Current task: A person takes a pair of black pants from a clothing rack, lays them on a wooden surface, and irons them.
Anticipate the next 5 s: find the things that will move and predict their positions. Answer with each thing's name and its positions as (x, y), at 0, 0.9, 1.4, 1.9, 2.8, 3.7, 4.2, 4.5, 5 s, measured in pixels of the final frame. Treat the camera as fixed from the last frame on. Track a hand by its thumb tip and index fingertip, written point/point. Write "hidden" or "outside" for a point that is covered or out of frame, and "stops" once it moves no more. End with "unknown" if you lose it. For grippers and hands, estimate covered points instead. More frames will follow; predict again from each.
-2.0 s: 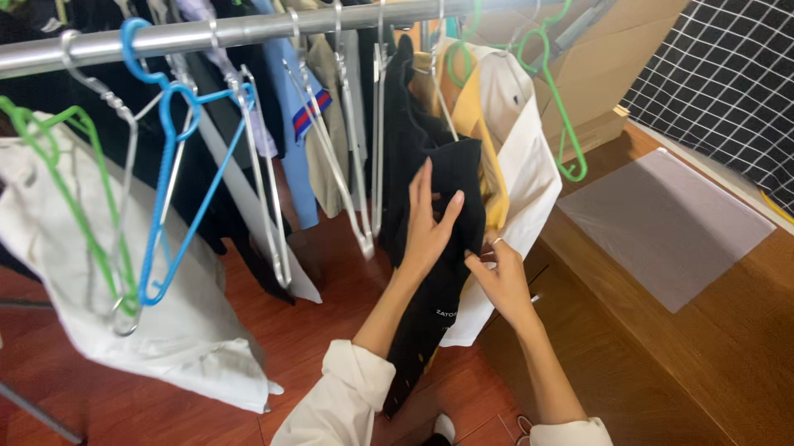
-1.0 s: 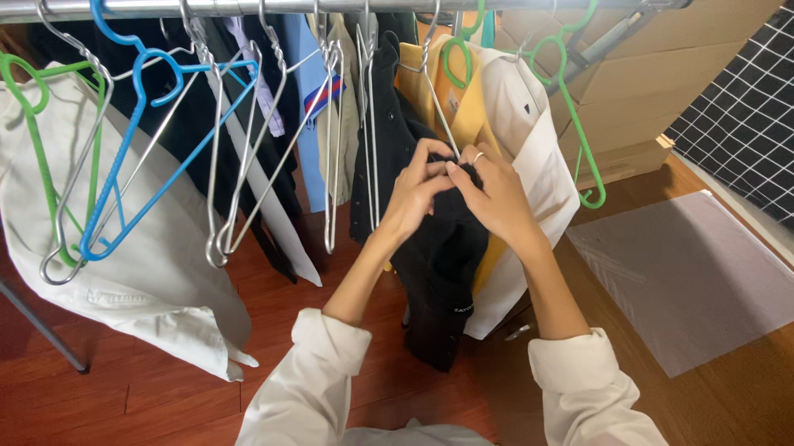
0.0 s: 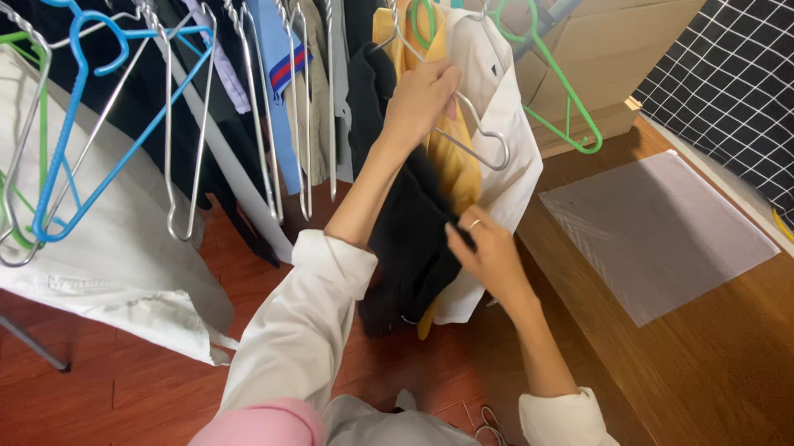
black cargo pants: (407, 229) (396, 229) (412, 241) (388, 296) outside outside outside outside (663, 397)
silver metal hanger: (444, 114) (360, 89) (405, 97) (405, 97) (405, 97) (405, 97) (405, 97) (405, 97) hidden
left hand: (448, 78)/(441, 101) (335, 84)/(366, 81) (390, 127)/(395, 129) (413, 235)/(417, 221) (448, 365)/(468, 340) outside outside (597, 381)/(597, 354) (727, 275)/(712, 260)
right hand: (448, 229)/(464, 239) (401, 143)/(411, 152) (445, 162)/(461, 179) (427, 232)/(438, 259) outside outside outside outside outside

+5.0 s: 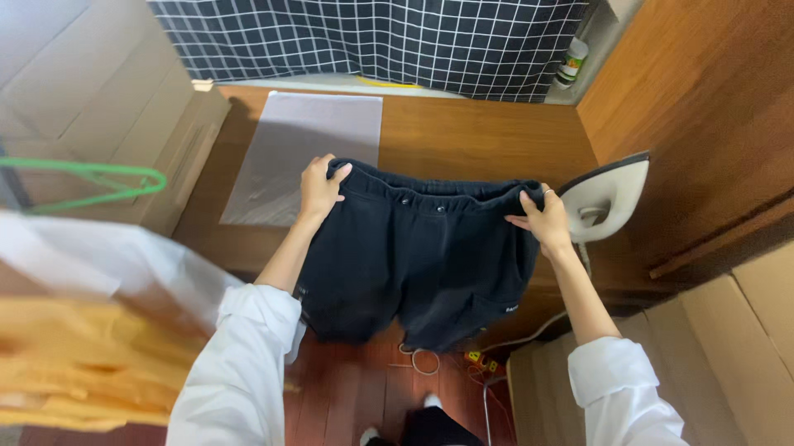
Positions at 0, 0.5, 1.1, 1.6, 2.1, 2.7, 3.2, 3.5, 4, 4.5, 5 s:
black cargo pants: (412, 260) (432, 201) (424, 156) (413, 179) (412, 171) (413, 189) stops
left hand: (349, 165)/(338, 162) (364, 88)/(357, 92) (374, 51)/(367, 50) (404, 122)/(397, 112) (403, 112)/(398, 102) (380, 130)/(368, 118) (413, 156)/(404, 145) (450, 180)/(441, 172) (462, 199)/(452, 183) (487, 223)/(478, 208) (485, 226)/(479, 212)
right hand: (524, 192)/(529, 185) (508, 104)/(509, 105) (480, 68)/(486, 59) (437, 126)/(444, 107) (438, 116)/(446, 101) (457, 138)/(465, 124) (453, 175)/(458, 157) (440, 186)/(443, 169) (519, 212)/(514, 205) (600, 225)/(641, 220) (607, 202)/(617, 208)

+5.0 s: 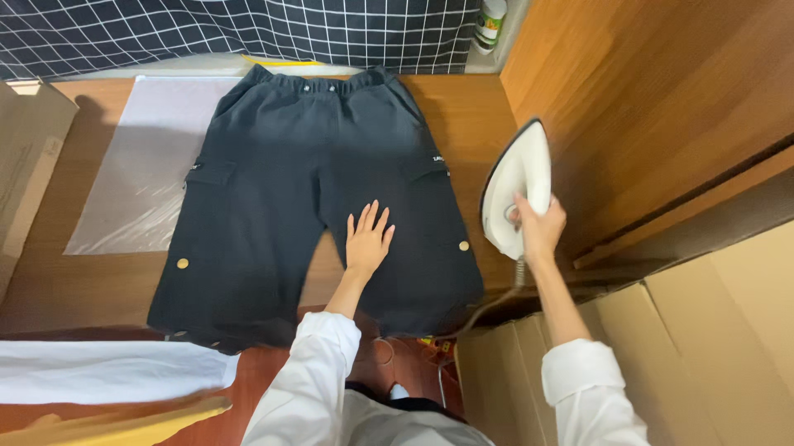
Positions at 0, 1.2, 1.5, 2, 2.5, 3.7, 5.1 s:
white clothes iron: (517, 192) (371, 215) (368, 194) (379, 227) (369, 241) (378, 217) (391, 263)
left hand: (394, 227)/(388, 210) (340, 214)/(341, 188) (338, 213)/(339, 184) (339, 209)/(336, 185) (327, 195)/(325, 178) (319, 193)/(316, 177) (339, 227)/(336, 212)
right hand: (514, 196)/(526, 201) (355, 185)/(362, 193) (353, 161)/(358, 172) (362, 194)/(369, 206) (348, 208)/(358, 221) (354, 180)/(364, 194) (376, 228)/(387, 244)

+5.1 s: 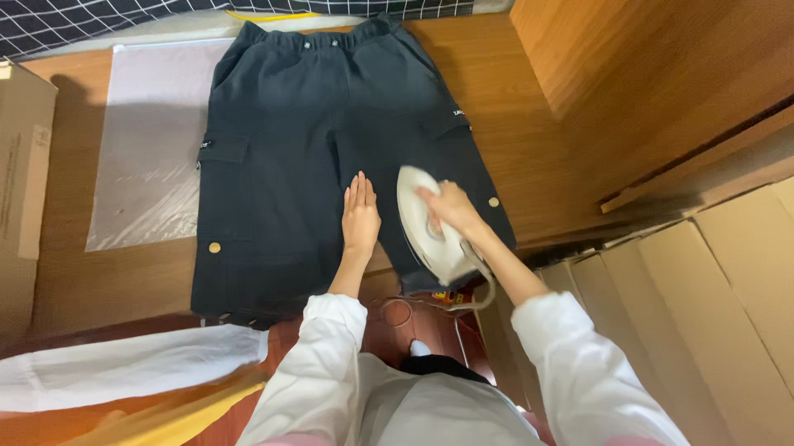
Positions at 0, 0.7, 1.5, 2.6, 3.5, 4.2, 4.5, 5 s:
white clothes iron: (433, 225) (465, 236) (480, 212) (462, 198) (381, 132) (372, 108) (370, 113) (370, 88)
left hand: (373, 195)/(367, 180) (426, 204)/(410, 184) (433, 181)/(421, 164) (413, 166)/(405, 150) (350, 122)/(349, 102) (348, 116)/(349, 105) (345, 87)/(339, 68) (343, 87)/(341, 73)
right hand: (420, 192)/(429, 207) (451, 202)/(461, 214) (469, 169)/(473, 187) (442, 160)/(447, 174) (364, 93)/(374, 113) (358, 69)/(364, 87) (357, 74)/(369, 93) (348, 48)/(368, 66)

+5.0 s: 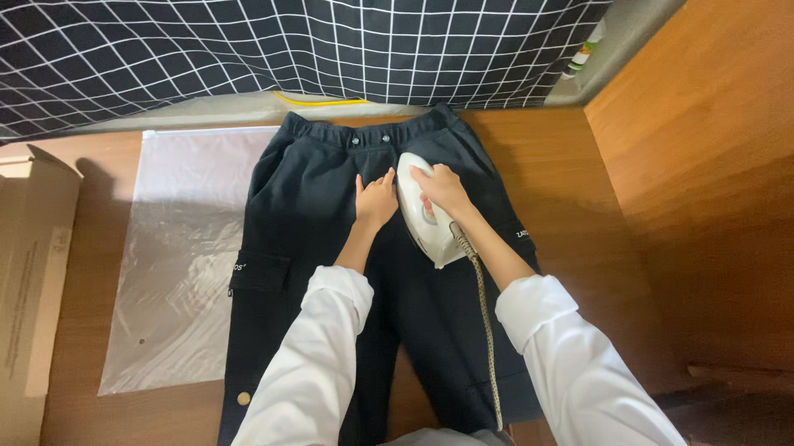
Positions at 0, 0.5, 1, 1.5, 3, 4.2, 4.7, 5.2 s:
white clothes iron: (429, 211) (430, 215) (438, 253) (485, 273) (537, 291) (522, 293) (584, 332) (516, 309)
left hand: (393, 187)/(392, 169) (389, 186)/(391, 169) (396, 185)/(389, 169) (439, 221)/(428, 206) (482, 260)/(460, 233) (465, 253)/(452, 234) (482, 263)/(477, 244) (479, 255)/(480, 240)
right hand: (411, 170)/(428, 180) (411, 176)/(426, 187) (428, 212)/(442, 224) (473, 231)/(479, 240) (526, 250)/(528, 257) (505, 264)/(511, 258) (586, 286)/(579, 293) (542, 266)/(532, 275)

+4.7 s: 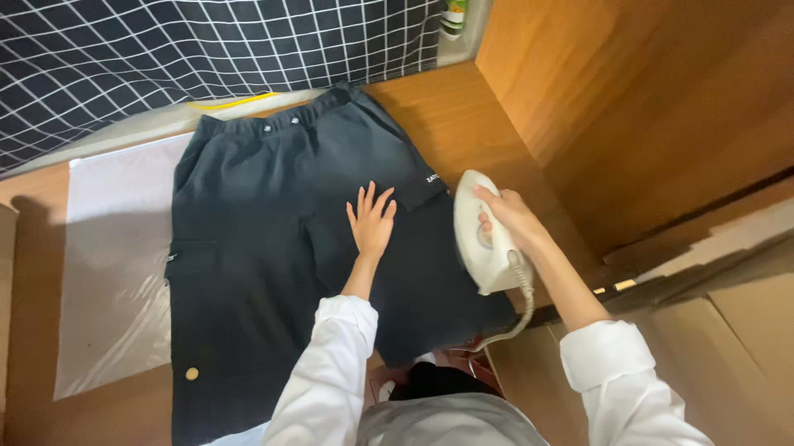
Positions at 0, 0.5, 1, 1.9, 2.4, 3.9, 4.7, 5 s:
white clothes iron: (485, 233) (433, 235) (454, 215) (377, 202) (346, 179) (341, 184) (333, 162) (355, 177)
left hand: (391, 199)/(387, 186) (381, 189)/(387, 180) (392, 198)/(390, 189) (338, 197)/(329, 179) (319, 179)/(314, 159) (313, 169)/(302, 153) stops
right hand: (472, 189)/(477, 202) (442, 189)/(442, 203) (460, 156)/(471, 176) (344, 168)/(355, 182) (322, 148)/(332, 161) (326, 158)/(342, 166) (312, 137)/(335, 135) (325, 153)/(350, 151)

